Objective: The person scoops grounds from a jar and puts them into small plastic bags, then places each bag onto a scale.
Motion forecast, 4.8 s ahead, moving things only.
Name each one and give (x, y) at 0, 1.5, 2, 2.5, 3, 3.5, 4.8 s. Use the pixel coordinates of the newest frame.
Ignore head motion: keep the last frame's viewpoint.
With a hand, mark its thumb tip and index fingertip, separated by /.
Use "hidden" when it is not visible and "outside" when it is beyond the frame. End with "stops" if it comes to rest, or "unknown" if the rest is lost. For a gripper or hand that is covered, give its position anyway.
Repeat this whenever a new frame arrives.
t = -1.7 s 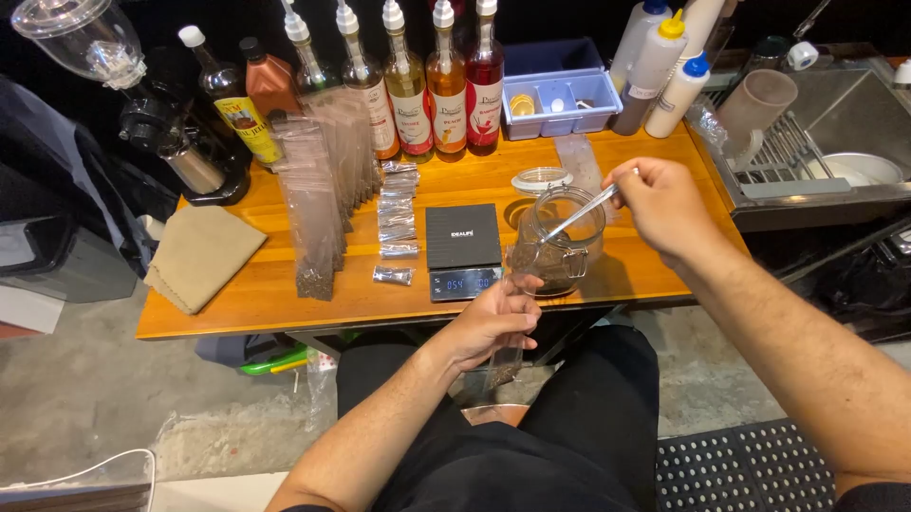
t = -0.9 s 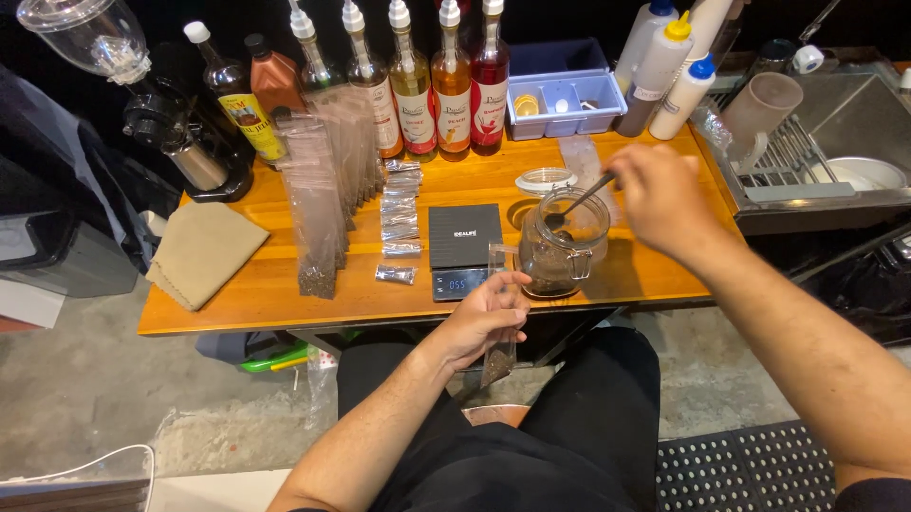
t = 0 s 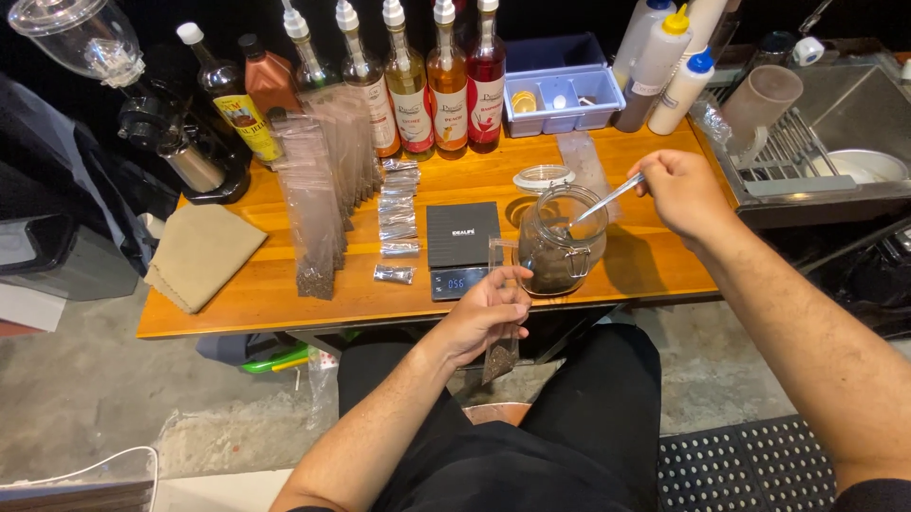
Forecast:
long metal spoon: (601, 203) (568, 205) (596, 211) (588, 209) (562, 201) (503, 274) (568, 211)
narrow clear plastic bag: (501, 316) (503, 314) (424, 279) (431, 288) (480, 303) (480, 308) (481, 315)
left hand: (526, 311)/(529, 273) (531, 311)/(534, 270) (428, 264)/(429, 221) (447, 268)/(444, 225) (503, 305)/(513, 262) (508, 307)/(518, 272) (512, 325)/(524, 285)
right hand: (649, 167)/(628, 177) (633, 145)/(611, 159) (632, 173)/(619, 179) (625, 173)/(613, 182) (650, 135)/(626, 155) (503, 246)/(501, 267) (613, 172)/(599, 173)

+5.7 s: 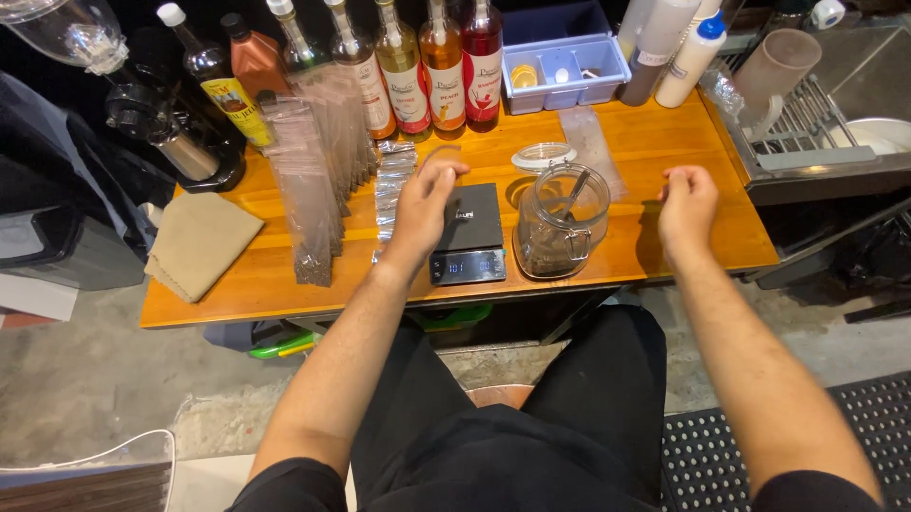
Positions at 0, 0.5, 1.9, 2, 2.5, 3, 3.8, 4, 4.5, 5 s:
narrow clear plastic bag: (444, 199) (459, 208) (440, 211) (440, 211) (441, 213) (355, 238) (288, 230) stops
left hand: (452, 167)/(466, 167) (414, 163)/(431, 149) (335, 144)/(350, 153) (369, 170)/(375, 187) (416, 209)/(413, 228) (358, 188)/(365, 186) (295, 255)/(255, 246) (336, 262)/(261, 239) (344, 254)/(269, 227) (335, 253)/(271, 228)
right hand: (676, 171)/(666, 172) (654, 198)/(648, 205) (653, 197)/(644, 209) (653, 197)/(646, 209) (654, 199)/(645, 211) (654, 198)/(646, 210) (651, 198)/(643, 211) (652, 199)/(644, 211) (624, 204)/(645, 202) (618, 187)/(634, 190)

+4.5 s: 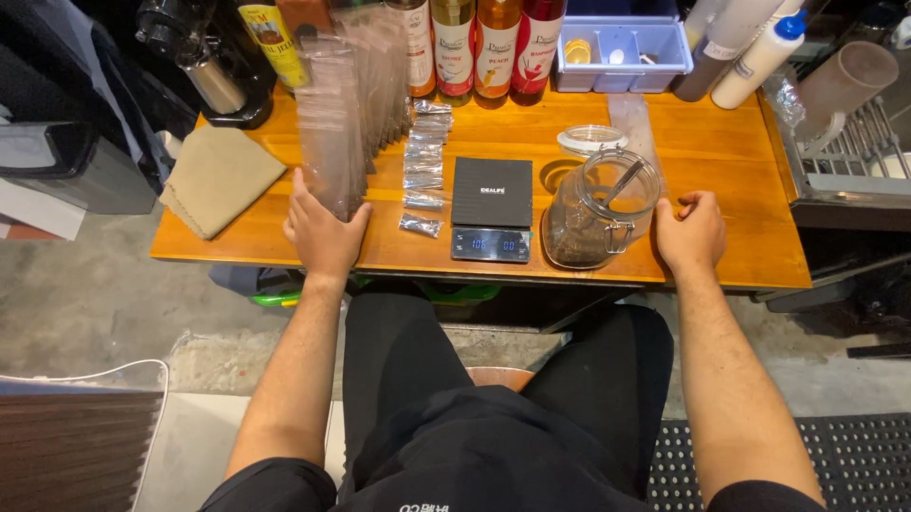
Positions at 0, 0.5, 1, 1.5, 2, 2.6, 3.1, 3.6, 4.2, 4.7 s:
narrow clear plastic bag: hidden (636, 143) (638, 145) (671, 162) (679, 163) (687, 179) (692, 190) (658, 295) (524, 322) (530, 308)
empty clear plastic bag: hidden hidden hidden (660, 153) (667, 160) (668, 176) (678, 180) (696, 186) stops
left hand: (369, 210)/(296, 169) (359, 208)/(297, 171) (355, 203)/(293, 174) (350, 202)/(292, 175) (348, 201)/(290, 177) (343, 199)/(290, 177) (338, 198)/(291, 178) (445, 301)/(441, 250) (518, 322)/(524, 328) (526, 322)/(495, 328)
right hand: (663, 202)/(685, 202) (661, 183)/(676, 189) (664, 186)/(672, 189) (684, 192)/(717, 179) (698, 186)/(703, 186) (711, 197)/(734, 175) (749, 211)/(747, 206) (677, 314)/(677, 306) (545, 323)/(532, 304) (541, 339)/(535, 310)

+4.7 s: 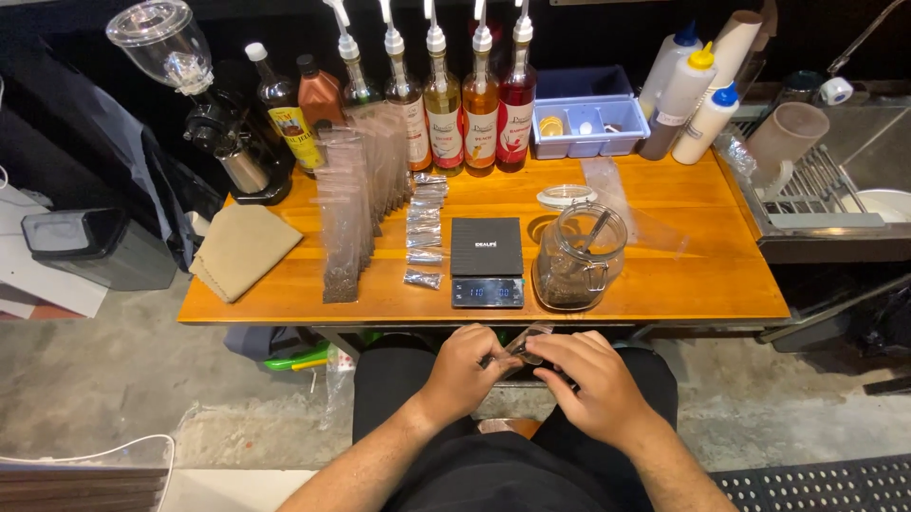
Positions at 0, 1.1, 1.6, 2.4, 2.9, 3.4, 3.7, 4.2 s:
long metal spoon: (596, 230) (596, 230) (596, 230) (596, 230) (592, 238) (572, 248) (577, 236) (581, 243)
narrow clear plastic bag: (524, 346) (520, 351) (522, 367) (521, 335) (501, 337) (500, 329) stops
left hand: (522, 361)/(494, 368) (524, 362)/(527, 330) (523, 387)/(536, 367) (530, 354)/(535, 322) (521, 348)/(525, 317) (519, 339)/(526, 312) stops
right hand: (535, 373)/(527, 347) (531, 369)/(523, 358) (532, 380)/(498, 368) (627, 232)/(617, 216) (601, 234)/(600, 227) (578, 239)/(582, 246) (586, 229)/(592, 234) (586, 221)/(583, 240)

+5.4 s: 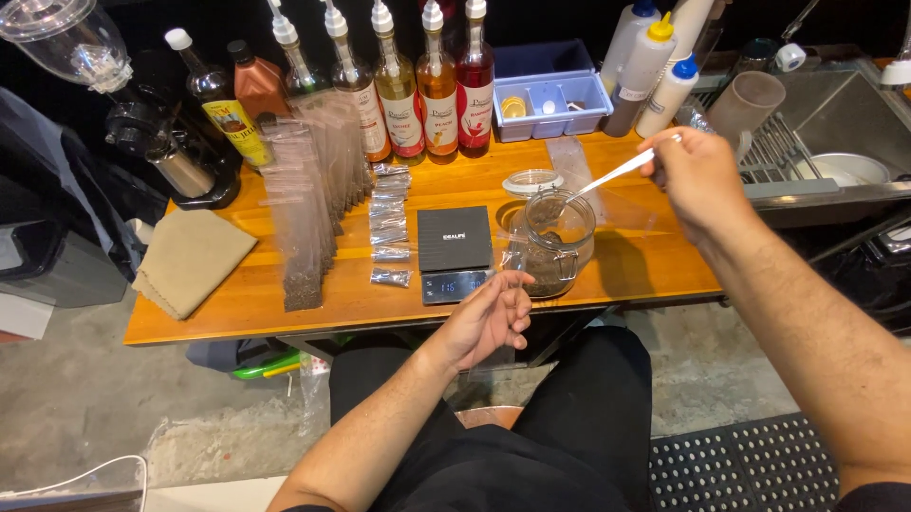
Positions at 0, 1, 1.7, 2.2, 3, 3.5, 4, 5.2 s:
long metal spoon: (612, 175) (569, 204) (548, 234) (587, 200) (582, 196) (546, 212) (550, 227) (596, 193)
narrow clear plastic bag: (501, 306) (483, 303) (472, 299) (483, 308) (492, 313) (491, 313) stops
left hand: (503, 277)/(530, 283) (479, 275)/(512, 277) (459, 278)/(494, 271) (475, 274)/(512, 278) (486, 276)/(527, 285) (484, 271)/(527, 280) (470, 271)/(511, 280) (475, 273)/(516, 282)
right hand: (658, 144)/(637, 151) (590, 168)/(585, 178) (549, 208)/(550, 232) (637, 163)/(618, 166) (631, 159)/(613, 159) (597, 152)/(576, 161) (561, 211)/(558, 220) (649, 157)/(634, 162)

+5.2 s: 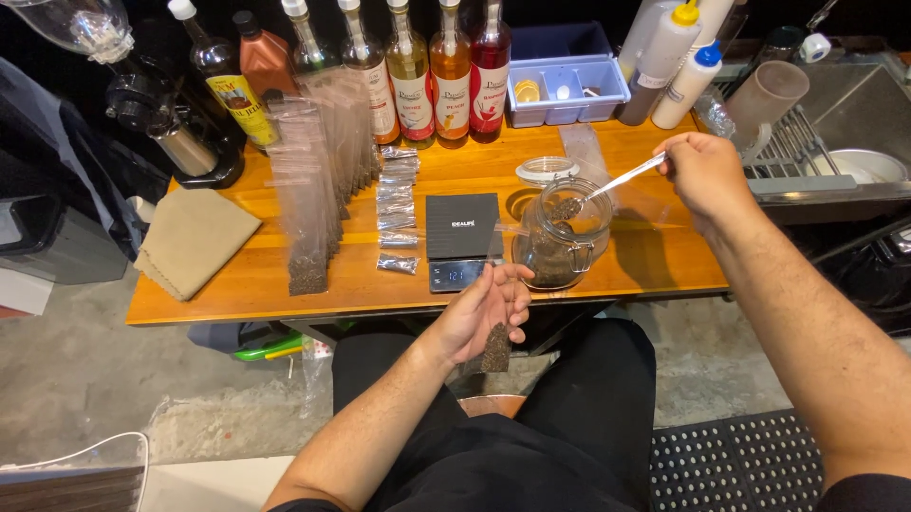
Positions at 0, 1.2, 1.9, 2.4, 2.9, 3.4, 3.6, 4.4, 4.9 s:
long metal spoon: (615, 183) (560, 207) (565, 202) (564, 204) (560, 206) (566, 199) (602, 168) (568, 196) (568, 196)
narrow clear plastic bag: (497, 302) (505, 305) (505, 305) (504, 304) (505, 301) (503, 299) (495, 294) (428, 261) (475, 265)
left hand: (488, 263)/(529, 273) (494, 258)/(538, 271) (494, 259)/(538, 272) (493, 258)/(537, 270) (492, 256)/(536, 269) (491, 257)/(535, 268) (484, 255)/(527, 268) (397, 228)/(445, 200) (470, 229)/(475, 225)
right hand: (672, 147)/(656, 152) (606, 158)/(588, 166) (613, 153)/(596, 161) (608, 155)/(591, 162) (603, 157)/(586, 165) (611, 155)/(598, 160) (665, 141)/(645, 139) (549, 243)/(548, 225) (509, 282)/(510, 268)

